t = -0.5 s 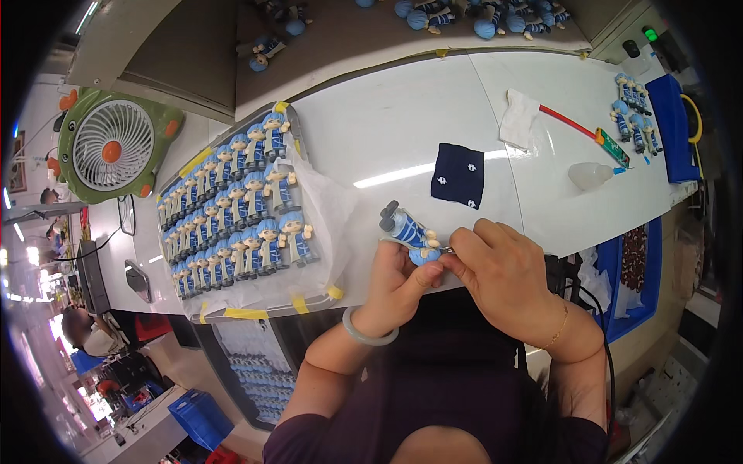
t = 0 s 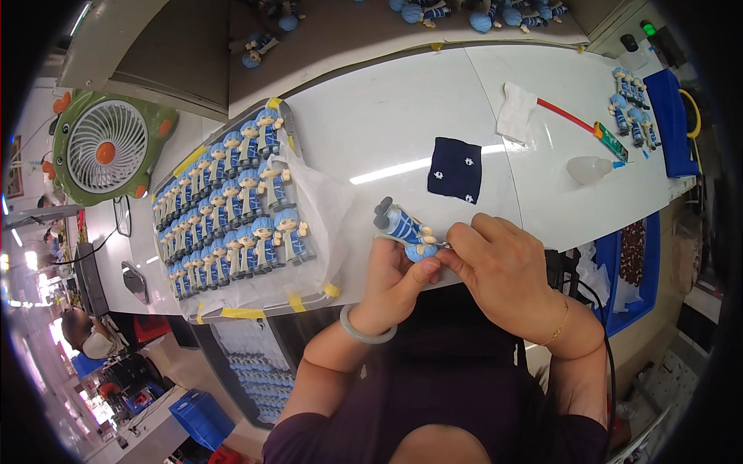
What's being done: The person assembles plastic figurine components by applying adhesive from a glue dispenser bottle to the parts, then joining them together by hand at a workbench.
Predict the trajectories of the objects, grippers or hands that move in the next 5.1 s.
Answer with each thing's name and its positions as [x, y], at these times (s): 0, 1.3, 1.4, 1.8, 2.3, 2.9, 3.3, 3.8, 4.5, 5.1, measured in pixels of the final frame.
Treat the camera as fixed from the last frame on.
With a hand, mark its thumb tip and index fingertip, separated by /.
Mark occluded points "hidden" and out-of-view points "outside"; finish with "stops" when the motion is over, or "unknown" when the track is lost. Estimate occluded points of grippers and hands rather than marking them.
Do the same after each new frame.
black utility knife: [446, 246] [445, 246] [444, 247] [443, 248] [447, 248] [449, 245] [445, 245] [483, 248] [452, 258] [453, 258]
right hand: [452, 260]/[466, 253] [448, 258]/[470, 255] [447, 258]/[468, 255] [448, 259]/[467, 254] [448, 258]/[467, 254] [450, 256]/[474, 254] [446, 257]/[474, 255] [465, 260]/[494, 250] [446, 271]/[472, 262] [448, 270]/[476, 262]

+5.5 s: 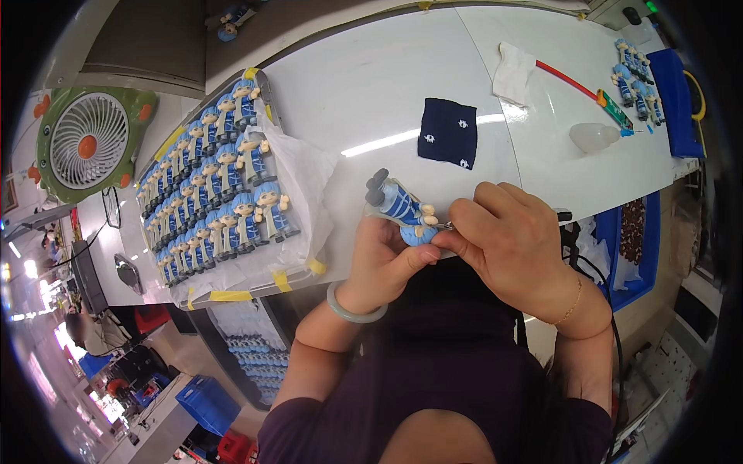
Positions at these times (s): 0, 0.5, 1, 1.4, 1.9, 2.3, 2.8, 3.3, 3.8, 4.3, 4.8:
blue-haired plastic figurine: [402, 208] [402, 206] [410, 241] [439, 253] [471, 266] [470, 262] [432, 270] [458, 248] [437, 233] [431, 238] [421, 224]
black utility knife: [447, 225] [449, 224] [546, 155] [540, 150] stops
translucent glue bottle with blue nozzle: [594, 137] [594, 137] [594, 137] [594, 137] [594, 137] [594, 137] [594, 137] [594, 137] [594, 137] [593, 136] [559, 206]
left hand: [437, 259]/[418, 201] [435, 254]/[417, 200] [431, 243]/[425, 202] [446, 242]/[433, 211] [447, 270]/[455, 232] [450, 267]/[457, 236] [422, 265]/[445, 237] [439, 260]/[441, 211] [450, 264]/[450, 231] [427, 255]/[431, 227] [425, 249]/[426, 219]
right hand: [444, 241]/[471, 230] [450, 238]/[476, 227] [523, 164]/[522, 142] [439, 291]/[459, 240] [493, 290]/[483, 259] [477, 291]/[482, 258] [508, 288]/[529, 260] [473, 283]/[483, 270] [540, 226]/[549, 203] [589, 147]/[604, 110] [547, 210]/[544, 178]

